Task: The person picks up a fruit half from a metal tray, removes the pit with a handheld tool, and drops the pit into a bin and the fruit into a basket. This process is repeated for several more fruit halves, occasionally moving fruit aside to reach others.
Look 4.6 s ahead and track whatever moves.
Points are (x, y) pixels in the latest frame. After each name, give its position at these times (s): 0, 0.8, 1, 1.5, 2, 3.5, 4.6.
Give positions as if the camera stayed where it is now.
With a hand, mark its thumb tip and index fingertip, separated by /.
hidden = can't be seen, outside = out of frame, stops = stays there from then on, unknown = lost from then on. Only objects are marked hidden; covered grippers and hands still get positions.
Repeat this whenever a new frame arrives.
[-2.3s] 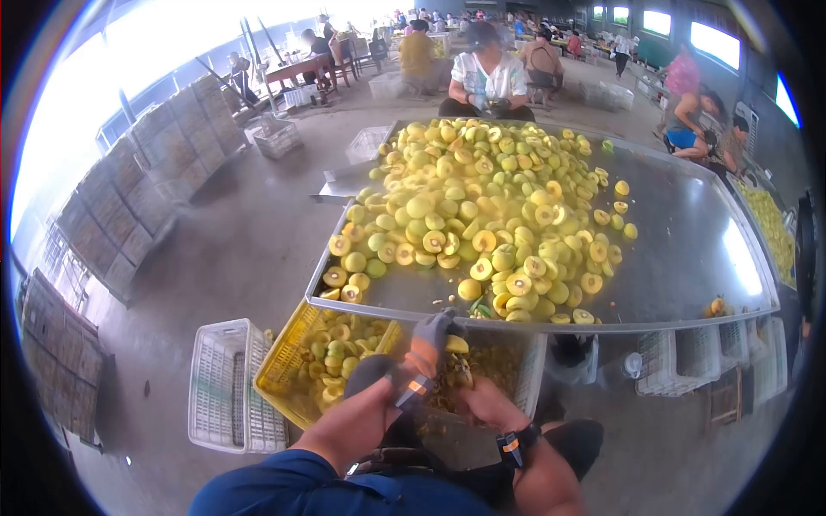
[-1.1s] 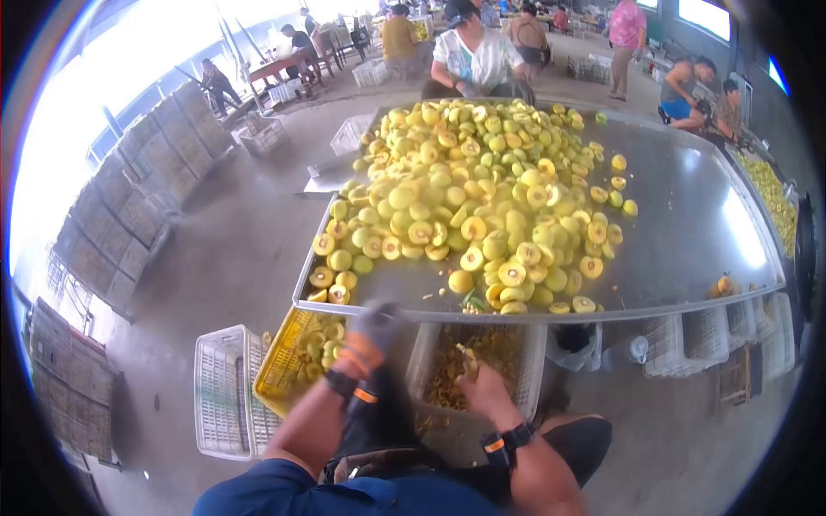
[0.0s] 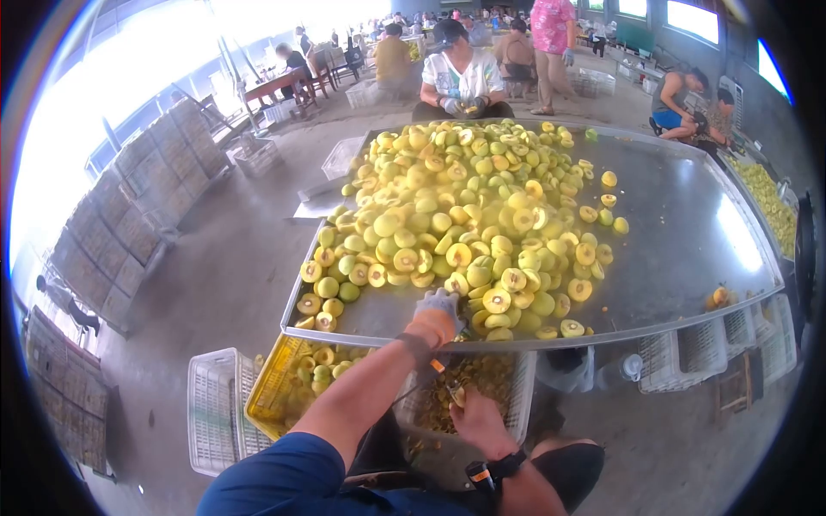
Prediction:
pitting tool with yellowish handle: (456, 392) (451, 387) (456, 383) (477, 369) (466, 383) (444, 394) (441, 406)
yellow peach half: hidden (431, 349) (438, 362) (453, 372) (448, 363) (453, 374) hidden
left hand: (462, 321)/(455, 299) (435, 358)/(434, 334) (444, 363)/(445, 343) (455, 366)/(459, 349) (442, 352)/(444, 343) (445, 362)/(452, 349) (286, 358)/(279, 352)
right hand: (454, 406)/(466, 398) (440, 400)/(444, 393) (444, 393)/(448, 388) (461, 375)/(463, 373) (454, 392)/(460, 386) (432, 408)/(436, 413) (433, 419)/(443, 420)

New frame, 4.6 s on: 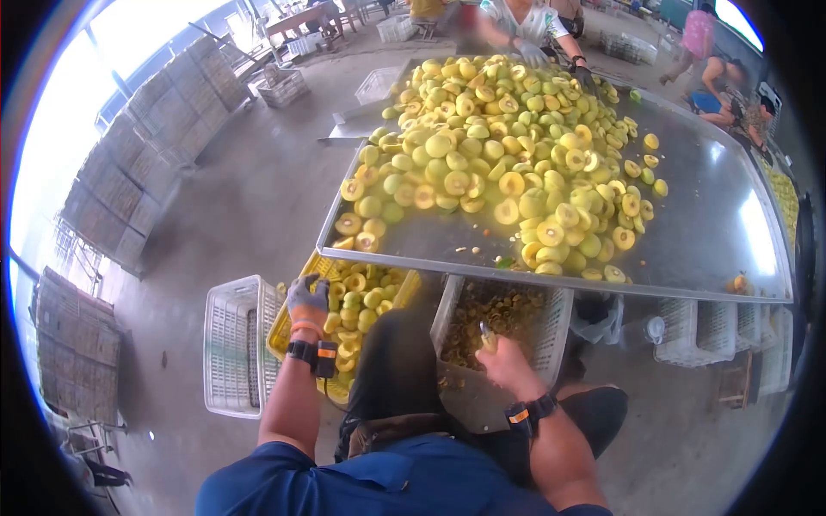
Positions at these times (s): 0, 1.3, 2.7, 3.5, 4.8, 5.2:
pitting tool with yellowish handle: (488, 338) (511, 311) (487, 327) (484, 331) (514, 311) (499, 318)
yellow peach half: (365, 241) (493, 293) hidden hidden hidden hidden
yellow peach half: hidden hidden hidden hidden (509, 289) (491, 296)
left hand: (322, 281)/(314, 275) (496, 284)/(510, 276) (346, 220)/(337, 209) (420, 218)/(411, 207) (507, 295)/(502, 275) (481, 285)/(484, 272)
right hand: (480, 351)/(487, 353) (504, 323)/(506, 319) (476, 338)/(482, 346) (473, 345)/(477, 349) (503, 322)/(498, 315) (487, 331)/(483, 326)

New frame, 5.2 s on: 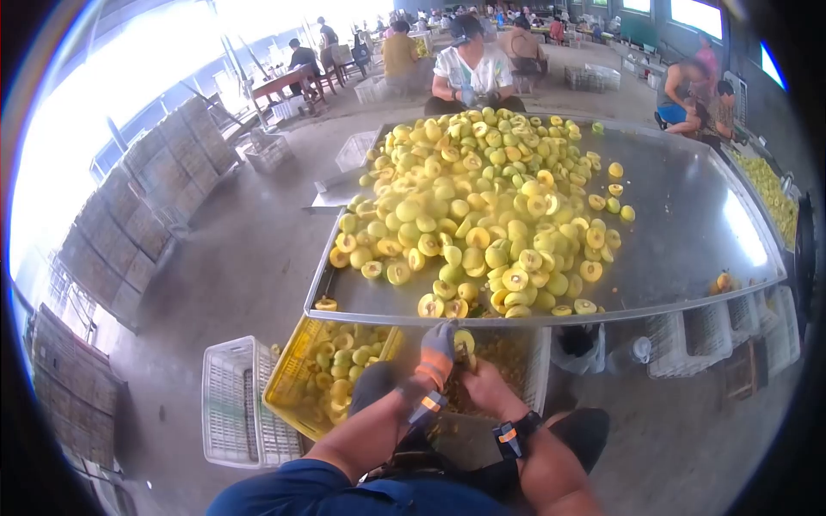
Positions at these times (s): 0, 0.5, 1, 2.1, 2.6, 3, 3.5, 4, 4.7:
yellow peach half: (431, 306) (431, 306) (431, 306) (435, 306) (467, 324) (474, 340) (473, 337) (476, 344) hidden
left hand: (453, 334)/(455, 322) (456, 329)/(459, 328) (469, 351)/(472, 338) (438, 307)/(434, 295) (465, 331)/(466, 309) (470, 345)/(474, 329) (461, 330)/(464, 320) (469, 338)/(469, 318) (356, 317)/(366, 317)
right hand: (460, 373)/(456, 370) (455, 374)/(453, 375) (447, 390)/(454, 397) (452, 383)/(454, 385) (472, 362)/(479, 356) (479, 369)/(483, 364) (469, 365)/(467, 372) (465, 376)/(466, 383) (459, 387)/(466, 398)

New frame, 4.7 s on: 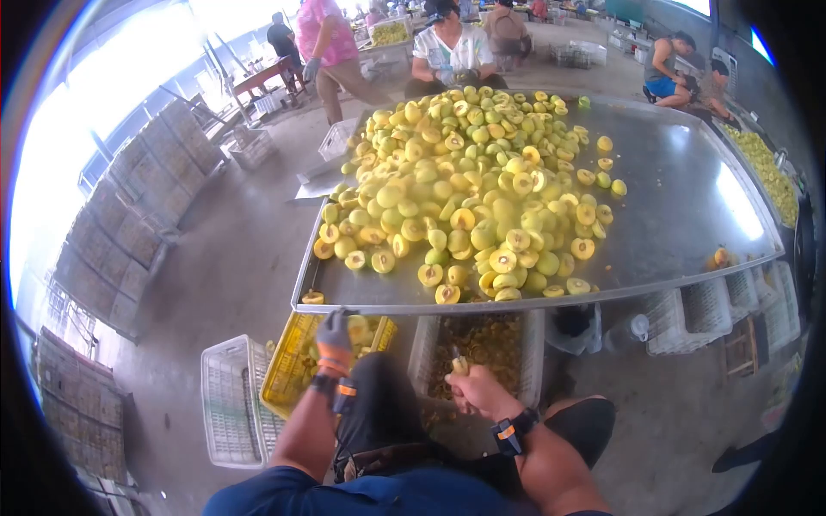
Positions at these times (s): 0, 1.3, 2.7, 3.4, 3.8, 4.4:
pitting tool with yellowish handle: (460, 364) (482, 333) (456, 359) (448, 367) (465, 362) (468, 347)
yellow peach half: (430, 275) (462, 326) (451, 342) (453, 349) hidden hidden
left hand: (340, 310)/(351, 309) (456, 334)/(454, 312) (443, 334)/(447, 322) (454, 327)/(460, 334) (370, 308)/(370, 312) (456, 299)/(444, 286)
right hand: (449, 377)/(457, 387) (464, 339)/(469, 340) (450, 372)/(449, 368) (437, 385)/(445, 389) (454, 376)/(461, 384) (457, 356)/(461, 366)

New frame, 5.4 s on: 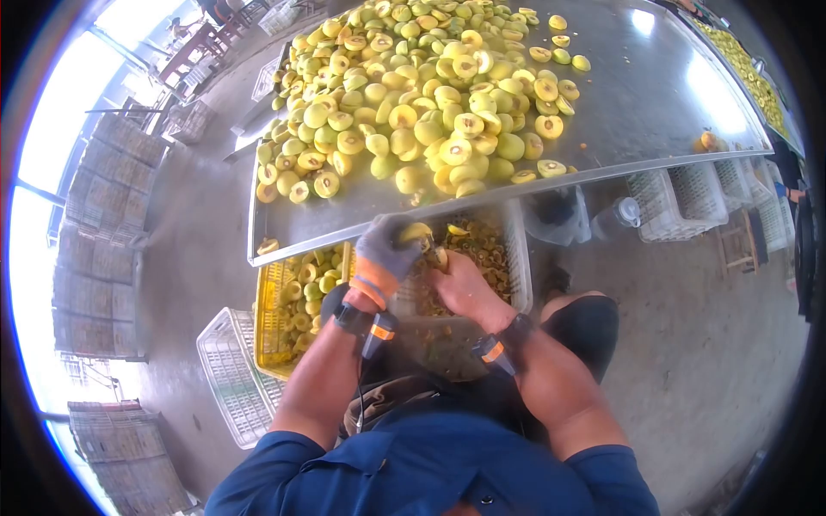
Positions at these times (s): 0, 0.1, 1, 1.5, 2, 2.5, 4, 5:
pitting tool with yellowish handle: (439, 257) (438, 256) (423, 278) (438, 270) (434, 262) (445, 242) (438, 271) (437, 241)
yellow peach half: (416, 235) (415, 235) (425, 254) hidden hidden hidden hidden hidden
yellow peach half: (409, 179) (409, 179) (409, 179) (409, 179) (414, 169) (424, 220) hidden hidden
yellow peach half: hidden hidden hidden hidden hidden (359, 163) (359, 163) (413, 209)
left hand: (413, 243)/(407, 221) (415, 244)/(410, 223) (428, 249)/(429, 230) (310, 257)/(310, 259) (421, 176)/(412, 162) (429, 227)/(425, 195) (305, 258)/(307, 258) (413, 222)/(408, 203)
right hand: (429, 271)/(432, 272) (431, 271)/(435, 269) (413, 297)/(420, 304) (424, 287)/(434, 297) (423, 277)/(424, 281) (433, 260)/(435, 265) (427, 289)/(435, 296) (432, 254)/(442, 250)

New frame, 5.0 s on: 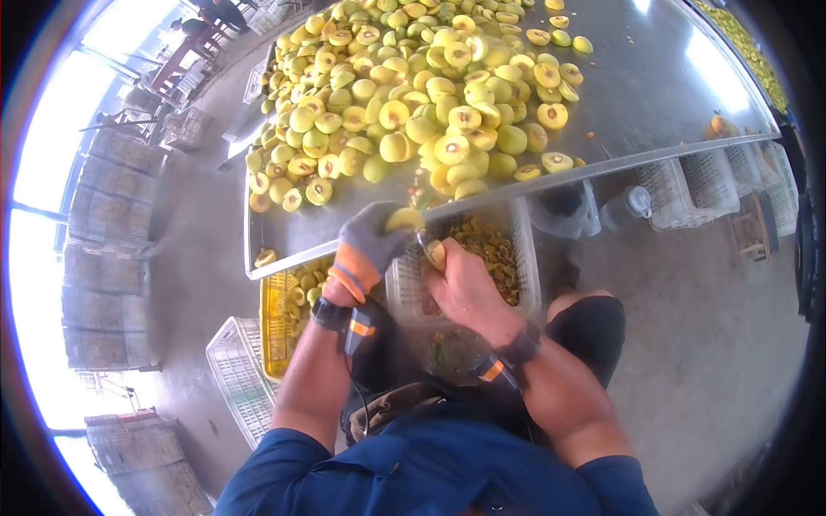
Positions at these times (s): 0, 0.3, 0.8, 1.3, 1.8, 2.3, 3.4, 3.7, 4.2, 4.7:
pitting tool with yellowish handle: (434, 253) (437, 261) (426, 271) (416, 291) (415, 305) (429, 278) (430, 271) (426, 281) (424, 299) (434, 275)
yellow peach half: (405, 221) (419, 243) (412, 255) (413, 270) (387, 270) hidden hidden hidden hidden hidden
yellow peach half: (395, 147) (395, 147) (395, 147) (395, 147) (395, 147) (395, 147) (418, 242) (422, 252) (370, 262) hidden
left hand: (408, 232)/(402, 211) (418, 251)/(418, 231) (404, 263)/(407, 238) (410, 256)/(412, 229) (380, 258)/(385, 241) (315, 221)/(298, 202) (420, 251)/(424, 233) (422, 246)/(422, 229) (359, 248)/(366, 244) (328, 205)/(316, 189)
right hand: (429, 268)/(441, 261) (428, 282)/(432, 275) (416, 295)/(417, 293) (407, 311)/(416, 321) (409, 324)/(415, 332) (423, 294)/(431, 299) (418, 288)/(416, 286) (418, 302)/(419, 310) (416, 320)/(425, 327) (423, 292)/(431, 303)

